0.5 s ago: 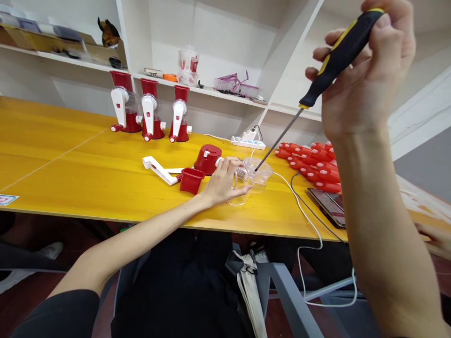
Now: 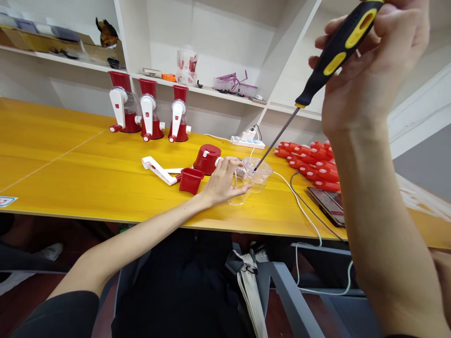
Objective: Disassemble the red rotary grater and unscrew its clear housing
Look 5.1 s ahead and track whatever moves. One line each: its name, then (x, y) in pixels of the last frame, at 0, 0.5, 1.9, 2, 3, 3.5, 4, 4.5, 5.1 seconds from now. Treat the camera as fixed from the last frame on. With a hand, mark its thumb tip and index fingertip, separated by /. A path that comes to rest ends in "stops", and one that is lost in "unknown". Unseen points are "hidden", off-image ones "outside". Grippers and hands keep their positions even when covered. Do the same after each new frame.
right hand: (378, 18)/(366, 2) (384, 11)/(366, 10) (379, 9)/(371, 8) (365, 15)/(370, 6) (370, 7)/(374, 9) (370, 17)/(374, 6) (356, 33)/(371, 6) (350, 31)/(367, 9) (365, 30)/(370, 10)

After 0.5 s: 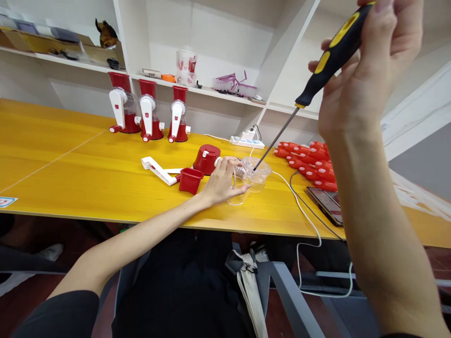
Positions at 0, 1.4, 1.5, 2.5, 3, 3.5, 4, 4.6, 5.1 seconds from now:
right hand: (378, 13)/(361, 12) (373, 11)/(366, 11) (360, 17)/(365, 8) (365, 9)/(368, 12) (365, 19)/(368, 8) (351, 34)/(366, 8) (346, 33)/(362, 11) (361, 31)/(365, 12) (349, 37)/(362, 8)

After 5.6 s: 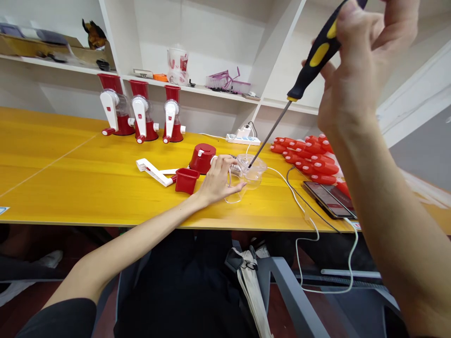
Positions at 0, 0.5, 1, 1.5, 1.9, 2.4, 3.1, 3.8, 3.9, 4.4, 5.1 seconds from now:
black and yellow screwdriver: (295, 93) (295, 94) (305, 98) (298, 94) (298, 94) (295, 94) (295, 94) (296, 94) (295, 93) (296, 94) (293, 92)
right hand: (341, 25)/outside (335, 22)/outside (337, 29)/(355, 12) (349, 0)/(347, 1) (353, 4)/(357, 3) (360, 2)/outside (356, 5)/outside (364, 13)/outside (352, 8)/outside outside (362, 6)/outside

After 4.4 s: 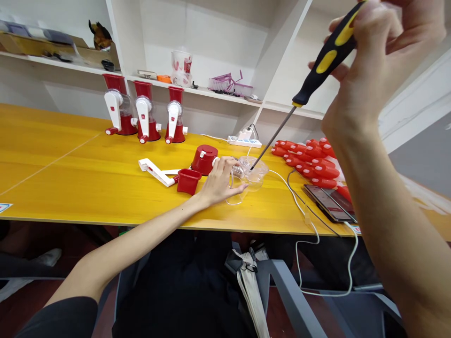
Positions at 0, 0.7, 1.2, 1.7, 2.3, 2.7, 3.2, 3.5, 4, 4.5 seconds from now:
black and yellow screwdriver: (300, 99) (297, 97) (301, 99) (299, 98) (302, 99) (312, 102) (327, 101) (340, 112) (362, 131) (335, 135)
right hand: (368, 10)/(359, 4) (365, 16)/(354, 5) (373, 21)/(362, 12) (343, 33)/(366, 5) (355, 33)/(368, 15) (355, 29)/(359, 34) (402, 31)/(396, 43) unknown

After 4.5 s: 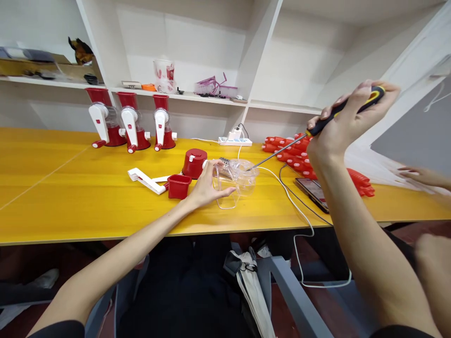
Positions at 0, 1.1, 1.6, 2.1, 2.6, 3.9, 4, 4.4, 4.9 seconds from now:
black and yellow screwdriver: (314, 130) (322, 118) (321, 118) (338, 171) (313, 174) (326, 172) (333, 172) (332, 172) (340, 176)
clear plastic grater housing: (235, 180) (232, 179) (234, 180) (243, 166) (236, 174) (236, 169) (238, 170) (240, 181) (238, 182)
left hand: (235, 190)/(224, 166) (232, 188)/(223, 166) (234, 190)/(224, 164) (237, 181)/(254, 156) (231, 189)/(245, 172) (237, 175)/(248, 149) (236, 176)/(245, 149) (238, 188)/(239, 156) (232, 196)/(230, 157)
right hand: (369, 85)/(364, 93) (396, 62)/(386, 74) (404, 58)/(394, 70) (441, 155)/(426, 156) (374, 154)/(360, 155) (391, 161)/(387, 162) (395, 164)/(390, 163) (397, 163)/(385, 165) (419, 163)/(410, 162)

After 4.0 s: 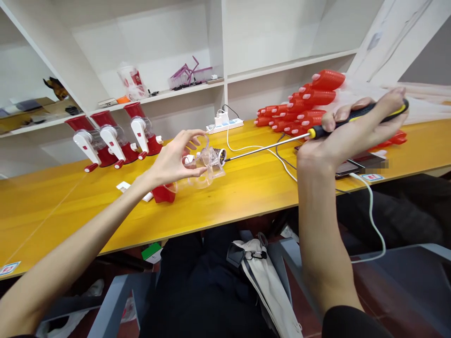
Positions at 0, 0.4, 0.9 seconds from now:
clear plastic grater housing: (206, 161) (213, 171) (210, 174)
left hand: (205, 168)/(206, 136) (213, 179)/(203, 145) (208, 189)/(193, 150)
right hand: (391, 98)/(382, 100) (394, 96)/(375, 105) (416, 88)/(401, 91)

